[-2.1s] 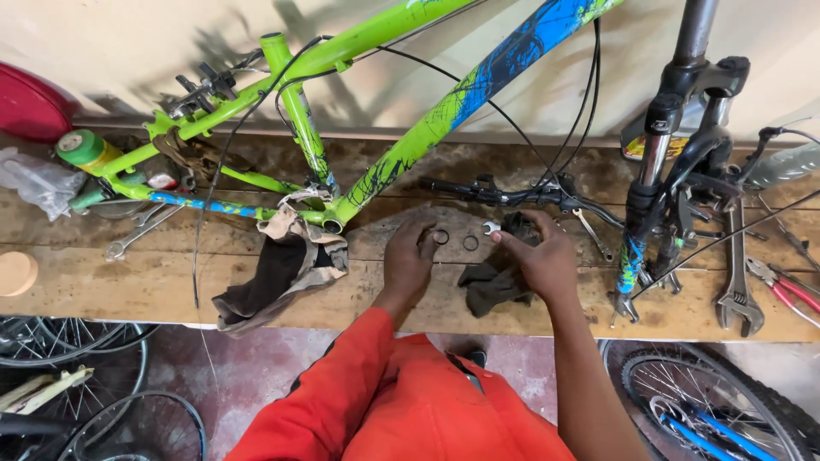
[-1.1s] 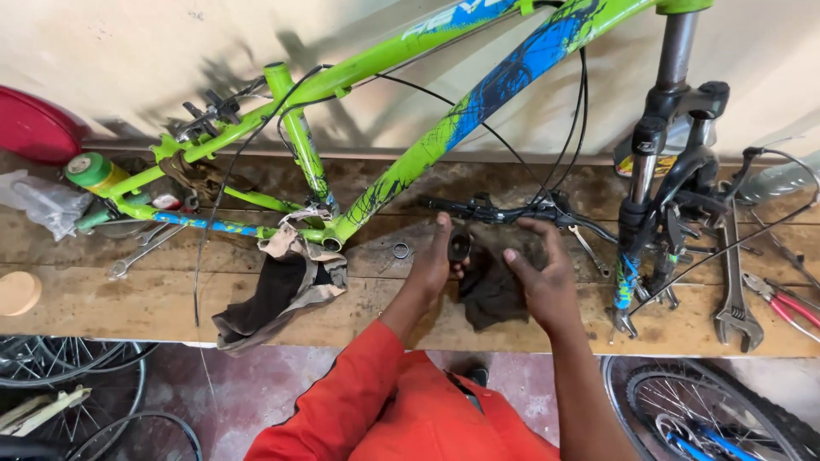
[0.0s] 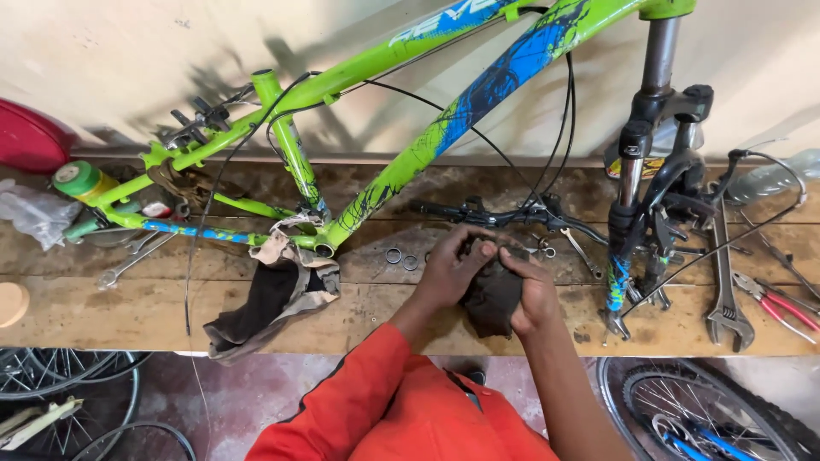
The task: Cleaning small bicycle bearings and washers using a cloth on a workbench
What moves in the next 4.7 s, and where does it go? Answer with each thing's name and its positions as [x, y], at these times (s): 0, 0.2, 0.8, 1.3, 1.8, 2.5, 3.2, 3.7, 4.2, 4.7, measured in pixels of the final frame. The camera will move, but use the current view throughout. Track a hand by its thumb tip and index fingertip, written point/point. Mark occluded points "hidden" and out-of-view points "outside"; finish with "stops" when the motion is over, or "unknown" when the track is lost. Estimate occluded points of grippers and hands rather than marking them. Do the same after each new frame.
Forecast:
dark cleaning cloth: [491, 295] [486, 294] [487, 299] [481, 294] [472, 308] [477, 296] [487, 287] [462, 295] [474, 294] [481, 295]
black bearing cup: [473, 247] [467, 247] [455, 250] [464, 247] hidden hidden [461, 243] [456, 253] [461, 254] [469, 251]
left hand: [492, 239]/[495, 231] [495, 252]/[480, 238] [459, 227]/[469, 230] [455, 223]/[477, 223] [467, 232]/[486, 224] [483, 237]/[489, 221] [455, 237]/[463, 224] [458, 232]/[462, 229] [487, 260]/[489, 229] [488, 248]/[488, 225]
right hand: [500, 254]/[496, 246] [502, 256]/[504, 242] [501, 250]/[517, 248] [496, 244]/[504, 240] [469, 257]/[463, 245] [484, 250]/[484, 250] [512, 246]/[506, 241] [466, 284]/[469, 258] [493, 255]/[492, 262] [490, 250]/[490, 251]

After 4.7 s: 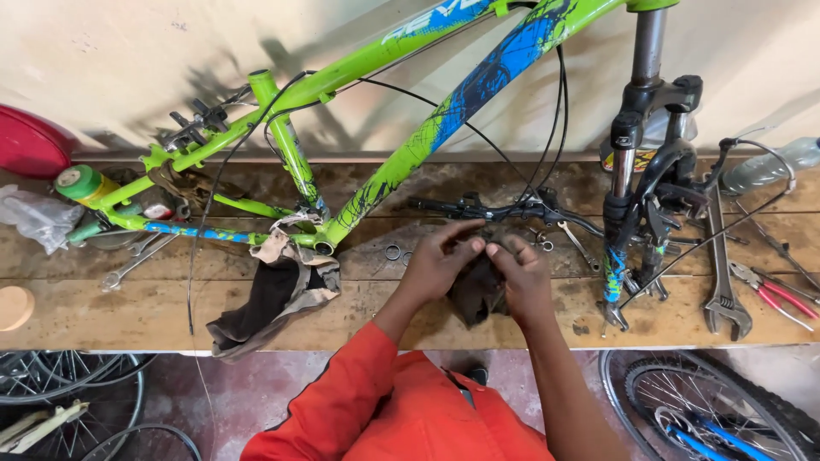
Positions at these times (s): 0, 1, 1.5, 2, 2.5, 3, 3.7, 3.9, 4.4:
dark cleaning cloth: [477, 288] [475, 284] [478, 281] [490, 268] [496, 265] [468, 286] [483, 302] [489, 300] [523, 280]
black bearing cup: [463, 244] [475, 239] [464, 244] [454, 230] [457, 237] [464, 250] [471, 245] hidden hidden
left hand: [482, 241]/[482, 219] [472, 234]/[476, 232] [487, 256]/[480, 223] [450, 229]/[455, 212] [450, 218]/[470, 223] [470, 224]/[467, 248] [503, 238]/[487, 257] [481, 221]/[483, 243] [493, 218]/[513, 239]
right hand: [485, 243]/[485, 245] [480, 253]/[483, 254] [495, 252]/[490, 248] [530, 238]/[523, 224] [535, 233]/[529, 221] [483, 275]/[475, 254] [486, 275]/[466, 271] [498, 264]/[494, 252] [555, 251]/[559, 238]

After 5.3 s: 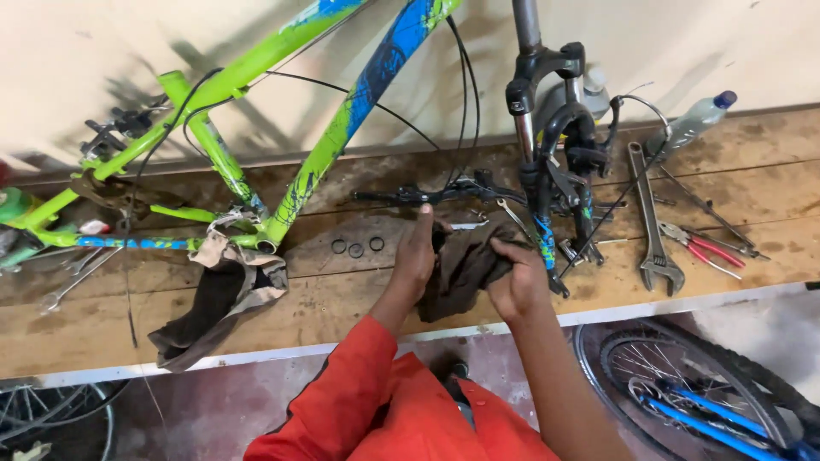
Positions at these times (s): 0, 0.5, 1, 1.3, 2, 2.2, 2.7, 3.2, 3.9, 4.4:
dark cleaning cloth: [464, 269] [440, 268] [420, 280] [445, 273] [449, 237] [441, 234] [412, 255] [409, 258] [424, 229] [437, 228]
black bearing cup: hidden [426, 228] [413, 221] [405, 216] [385, 206] [386, 203] [392, 203] [397, 202] [379, 194] [393, 200]
left hand: [425, 207]/[455, 232] [414, 193]/[440, 218] [417, 201]/[423, 231] [423, 207]/[428, 223] [372, 198]/[387, 185] [385, 209]/[388, 187] [404, 208]/[409, 176] [413, 211]/[402, 176] [398, 201]/[382, 163] [413, 221]/[399, 176]
right hand: [487, 241]/[487, 221] [463, 232]/[466, 217] [426, 246]/[428, 232] [451, 232]/[442, 227] [504, 204]/[507, 201] [486, 199]/[484, 196] [439, 194]/[423, 191] [429, 202]/[411, 195] [454, 196]/[444, 187] [468, 204]/[467, 198]

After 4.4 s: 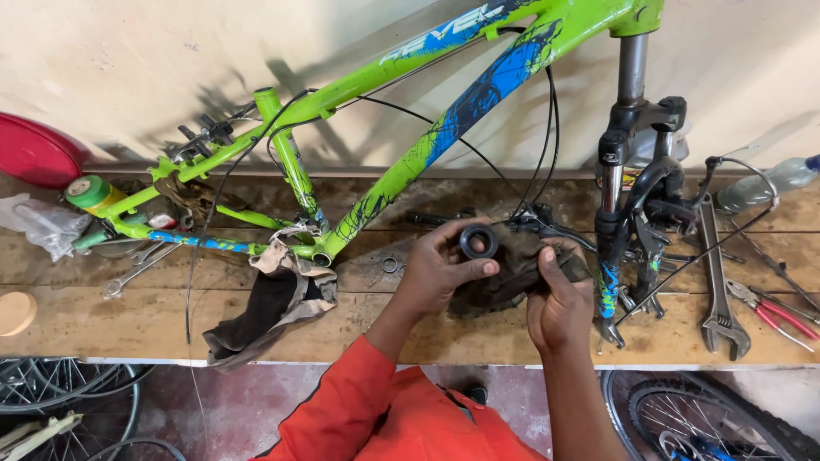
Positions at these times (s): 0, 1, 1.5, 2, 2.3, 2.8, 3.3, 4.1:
dark cleaning cloth: [512, 271] [499, 281] [495, 284] [494, 290] [488, 293] [487, 293] [486, 294] [538, 284]
black bearing cup: [478, 242] [496, 242] [495, 246] [495, 249] [488, 252] [480, 274] [473, 273] [417, 281]
left hand: [499, 267]/[485, 218] [492, 242]/[496, 219] [498, 257]/[506, 242] [493, 244]/[501, 230] [499, 259]/[503, 241] [491, 266]/[493, 259] [483, 281]/[486, 272] [433, 294]/[430, 289]
right hand: [549, 251]/[548, 245] [514, 255]/[520, 254] [507, 257]/[505, 256] [514, 252]/[513, 260] [507, 257]/[509, 261] [495, 258]/[498, 268] [487, 267]/[492, 268] [607, 241]/[596, 247]

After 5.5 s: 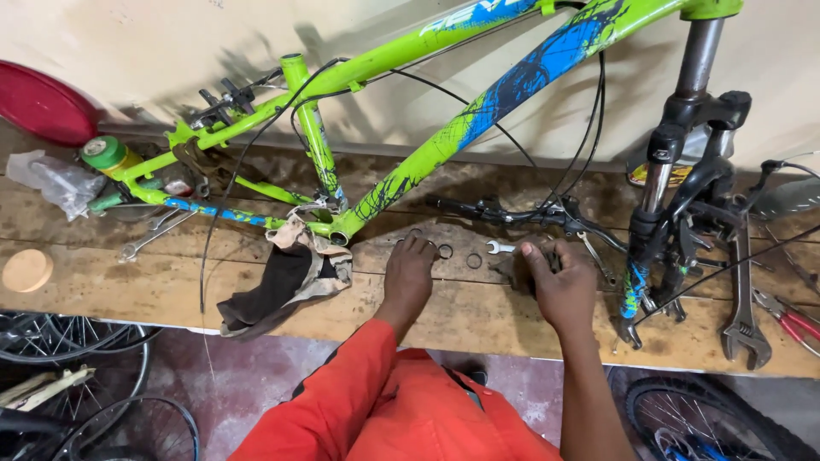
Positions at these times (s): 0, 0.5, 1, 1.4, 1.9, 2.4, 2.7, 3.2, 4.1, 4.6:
dark cleaning cloth: [530, 266] [529, 263] [529, 266] [516, 265] [512, 291] [500, 283] [486, 280] [490, 273] [485, 291] [496, 283]
left hand: [434, 261]/[435, 261] [475, 277]/[474, 264] [483, 271]/[484, 271] [474, 247]/[484, 230] [499, 269]/[510, 249] [483, 263]/[489, 243] [475, 256]/[476, 258] [478, 254]/[481, 238] [496, 276]/[507, 255] [502, 268]/[510, 249]
right hand: [523, 246]/[534, 256] [529, 249]/[526, 239] [548, 253]/[546, 243] [523, 250]/[526, 233] [512, 263]/[520, 255] [486, 277]/[502, 253] [476, 279]/[479, 255] [478, 264]/[493, 243] [501, 274]/[490, 255] [505, 263]/[510, 258]

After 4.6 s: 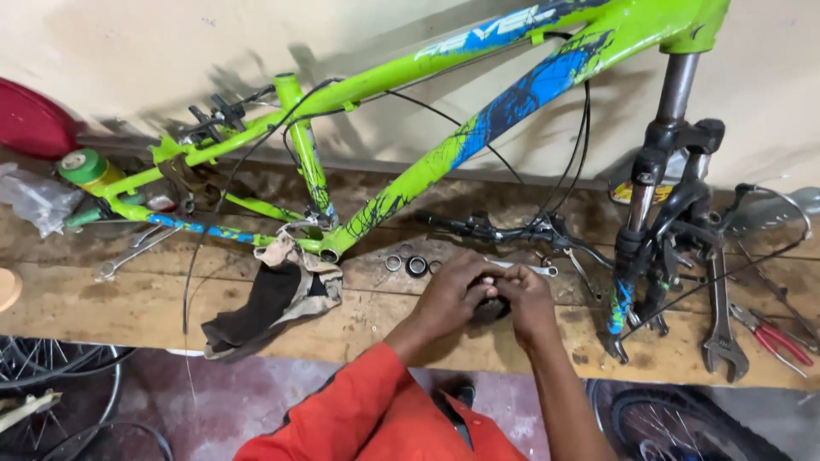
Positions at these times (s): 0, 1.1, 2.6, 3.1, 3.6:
dark cleaning cloth: [489, 303] [510, 310] [501, 309] [498, 310] [495, 301]
left hand: [498, 290]/[505, 271] [512, 287]/[508, 274] [520, 295]/[509, 288] [488, 272]/[487, 307] [498, 282]/[499, 280]
right hand: [498, 283]/[502, 279] [506, 290]/[509, 277] [505, 293]/[509, 284] [499, 300]/[493, 287] [497, 280]/[505, 279]

